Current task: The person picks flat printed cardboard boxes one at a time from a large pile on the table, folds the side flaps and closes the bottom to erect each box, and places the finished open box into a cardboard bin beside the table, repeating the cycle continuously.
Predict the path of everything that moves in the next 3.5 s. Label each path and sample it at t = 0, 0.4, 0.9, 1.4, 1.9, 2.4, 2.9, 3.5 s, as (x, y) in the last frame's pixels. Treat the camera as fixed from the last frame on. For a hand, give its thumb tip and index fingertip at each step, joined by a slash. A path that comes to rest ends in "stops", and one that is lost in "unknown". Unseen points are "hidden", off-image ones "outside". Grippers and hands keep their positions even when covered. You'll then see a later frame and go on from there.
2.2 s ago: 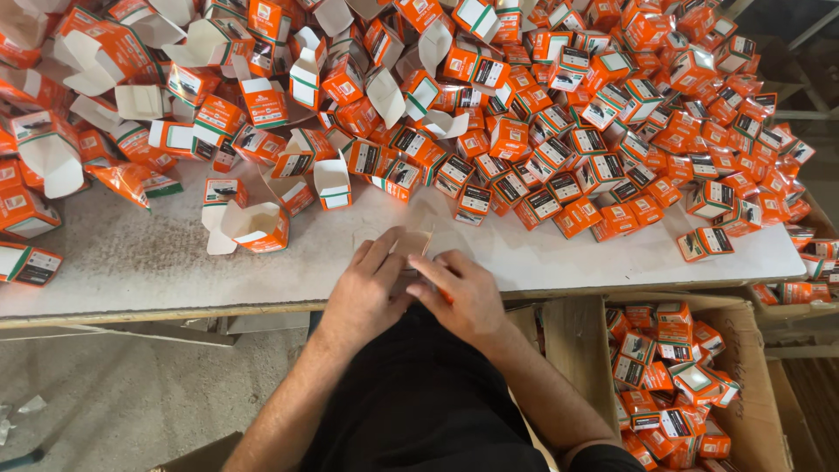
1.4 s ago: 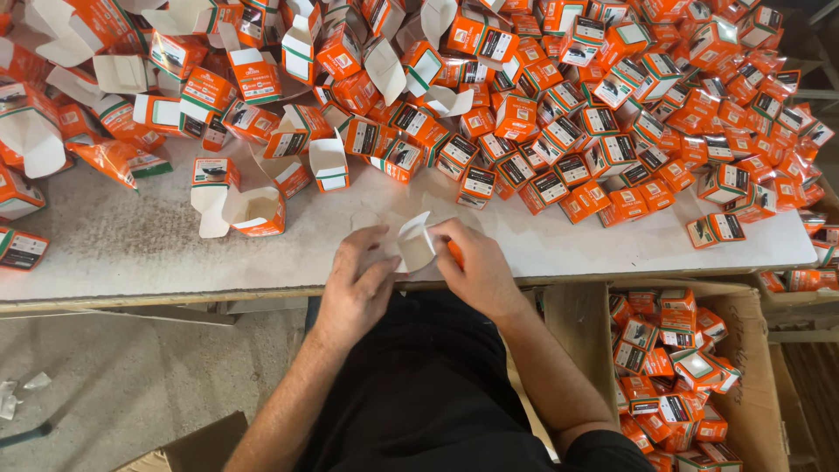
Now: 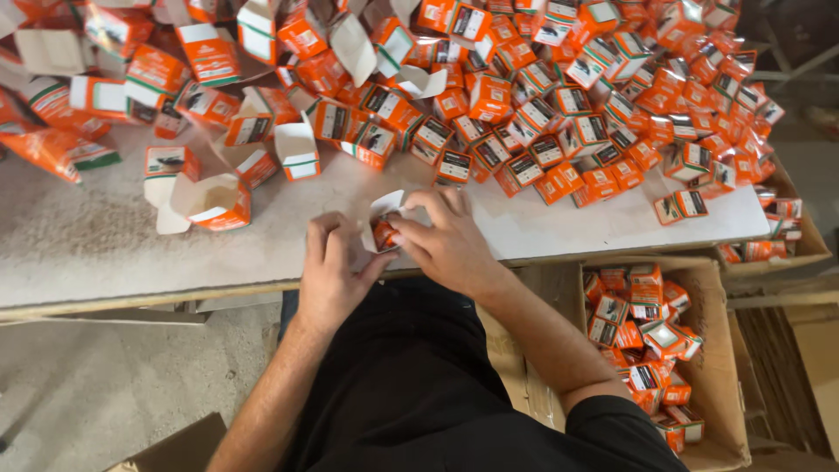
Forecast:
small orange printed box: (384, 228) (393, 223) (394, 235) (392, 238) (389, 240) (435, 229) hidden hidden
open orange box with white flaps: (219, 202) (219, 202) (219, 202) (219, 202) (219, 202) (219, 202) (219, 202) (293, 149)
closed orange printed box: (452, 169) (452, 169) (452, 169) (452, 169) (452, 169) (458, 192) hidden hidden
left hand: (394, 252)/(355, 217) (392, 254)/(385, 234) (391, 258)/(368, 242) (391, 260)/(387, 243) (385, 263)/(381, 218) (375, 226)/(377, 200) (258, 187)/(248, 167) (337, 163)/(283, 100)
right hand: (397, 242)/(389, 220) (402, 249)/(403, 205) (402, 245)/(398, 215) (396, 256)/(388, 236) (388, 270)/(378, 237) (428, 243)/(435, 201) (625, 283)/(656, 249) (273, 63)/(255, 43)

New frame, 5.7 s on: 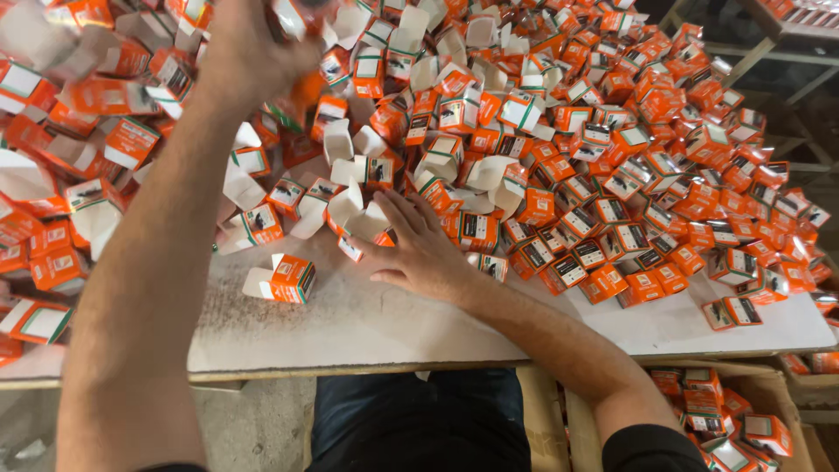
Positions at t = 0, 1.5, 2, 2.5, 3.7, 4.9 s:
small orange printed box: hidden hidden (457, 220) (445, 330) (427, 330) (443, 326)
orange plastic packet: hidden hidden (450, 264) (480, 330) (447, 331) (442, 337)
left hand: (337, 46)/outside (490, 269)/(510, 247) (438, 260)/(441, 209) (427, 351)/(423, 328) (437, 354)/(431, 304) (440, 356)/(431, 324)
right hand: (375, 278)/(350, 238) (547, 282)/(556, 253) (459, 287)/(466, 289) (462, 325)/(460, 307) (439, 337)/(444, 326) (446, 355)/(446, 323)

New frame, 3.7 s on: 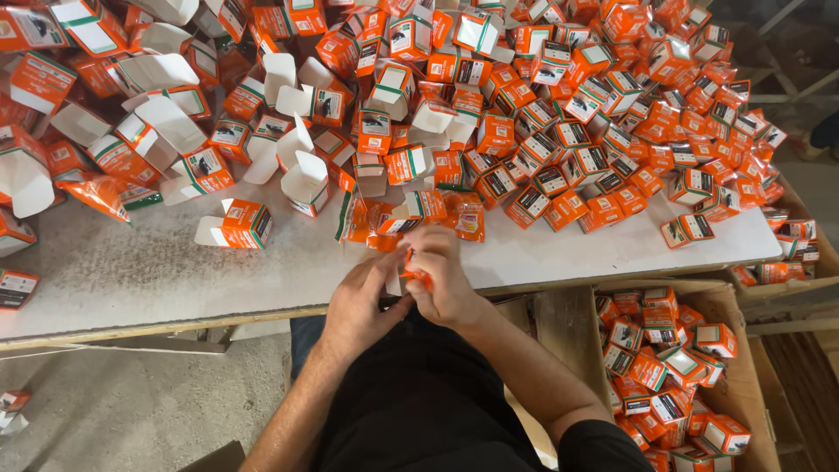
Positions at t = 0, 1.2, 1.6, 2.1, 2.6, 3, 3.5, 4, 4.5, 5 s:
small orange printed box: (400, 275) (414, 270) (425, 265) (421, 274) (419, 279) (418, 282) (413, 273) (414, 275) (560, 177) hidden
orange plastic packet with green edge: (364, 220) (364, 220) (364, 220) (364, 220) (364, 220) (364, 220) (364, 220) (364, 220) (386, 239) (385, 312)
left hand: (411, 299)/(401, 250) (414, 299)/(401, 267) (416, 299)/(416, 268) (416, 307)/(406, 283) (413, 302)/(395, 271) (407, 305)/(408, 290) (405, 297)/(405, 286) (394, 311)/(404, 289) (374, 273)/(370, 238) (354, 271)/(359, 251)
right hand: (410, 279)/(414, 267) (419, 298)/(417, 266) (446, 294)/(443, 258) (428, 289)/(427, 252) (425, 295)/(418, 274) (424, 307)/(416, 278) (421, 297)/(413, 275) (418, 297)/(411, 279) (548, 208)/(550, 188) (371, 316)/(366, 281)

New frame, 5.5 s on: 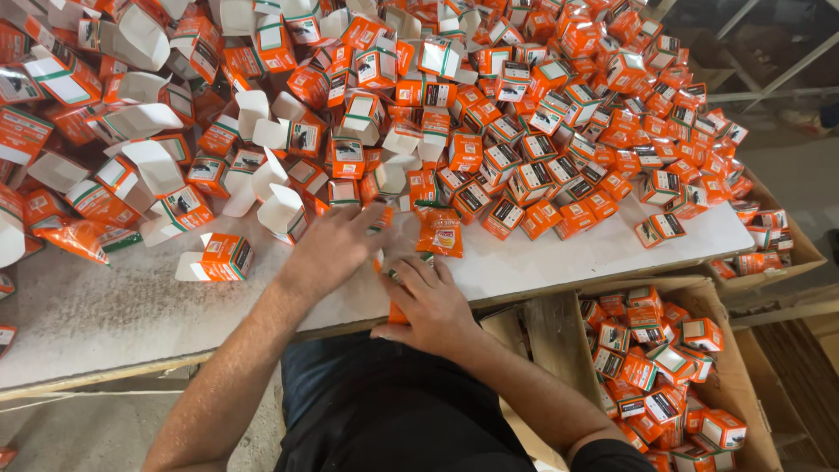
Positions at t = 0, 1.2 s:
small orange printed box: (378, 220) (374, 278)
orange plastic packet with green edge: (396, 288) (425, 274)
left hand: (369, 249)/(389, 227) (386, 301)/(367, 266)
right hand: (385, 325)/(389, 280) (423, 296)/(424, 253)

